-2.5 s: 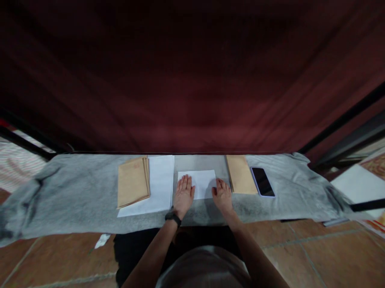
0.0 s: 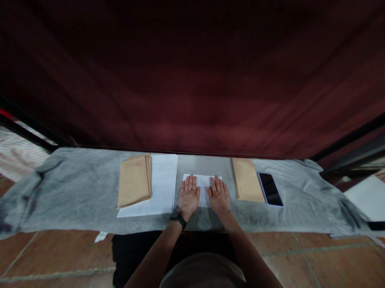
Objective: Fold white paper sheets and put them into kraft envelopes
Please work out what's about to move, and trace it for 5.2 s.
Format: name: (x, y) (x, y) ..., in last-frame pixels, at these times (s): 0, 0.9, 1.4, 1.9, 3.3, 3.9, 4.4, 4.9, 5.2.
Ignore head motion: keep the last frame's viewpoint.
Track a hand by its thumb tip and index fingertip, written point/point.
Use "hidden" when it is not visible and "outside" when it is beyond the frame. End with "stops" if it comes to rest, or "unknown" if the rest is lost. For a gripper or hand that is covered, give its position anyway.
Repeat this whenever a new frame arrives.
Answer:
left hand: (197, 189)/(195, 178) (194, 189)/(190, 178) (208, 189)/(205, 179) (196, 189)/(191, 178) (201, 205)/(201, 192) (206, 201)/(205, 188) (203, 189)/(200, 178) (195, 203)/(193, 189) (195, 203)/(192, 190)
right hand: (209, 189)/(212, 179) (208, 188)/(210, 178) (212, 190)/(214, 179) (211, 190)/(214, 179) (207, 202)/(207, 189) (213, 203)/(216, 190) (213, 203)/(216, 189) (222, 196)/(223, 186) (221, 193)/(222, 190)

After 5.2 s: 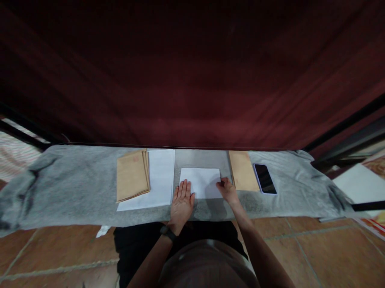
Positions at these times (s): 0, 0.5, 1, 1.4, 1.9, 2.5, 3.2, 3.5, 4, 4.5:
folded white paper sheet: (200, 183) (204, 176) (201, 184) (198, 186) (200, 189) (201, 186) (199, 184) stops
left hand: (193, 195)/(190, 183) (197, 202)/(200, 189) (193, 202)/(205, 196) (189, 204)/(198, 200) (188, 207)/(193, 204) (187, 195)/(188, 196) (185, 186)/(184, 187) (185, 185)/(184, 186) (186, 184)/(184, 186) (191, 185)/(189, 182)
right hand: (218, 185)/(219, 181) (215, 192)/(214, 189) (215, 200)/(214, 196) (222, 202)/(219, 193) (218, 204)/(214, 202) (215, 192)/(214, 187) (212, 184)/(214, 177) (212, 183)/(213, 176) (205, 185)/(205, 176) (201, 188)/(202, 177)

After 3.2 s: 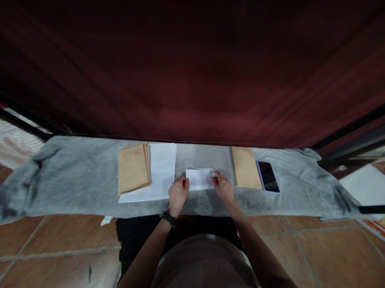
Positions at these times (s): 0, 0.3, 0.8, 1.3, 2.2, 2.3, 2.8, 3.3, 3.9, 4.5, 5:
left hand: (186, 181)/(185, 182) (186, 179)/(185, 181) (187, 179)/(185, 180) (192, 181)/(190, 177) (202, 184)/(195, 172) (202, 184)/(195, 172) (199, 184)/(194, 173) (203, 185)/(201, 174) (200, 182)/(196, 170) (194, 185)/(192, 173) (195, 185)/(192, 173)
right hand: (214, 180)/(215, 173) (213, 178)/(214, 172) (207, 180)/(206, 171) (202, 184)/(204, 172) (215, 180)/(217, 170) (214, 181)/(215, 170) (209, 186)/(209, 175) (210, 185)/(210, 174) (210, 185)/(211, 174) (199, 185)/(198, 175) (200, 184)/(200, 173)

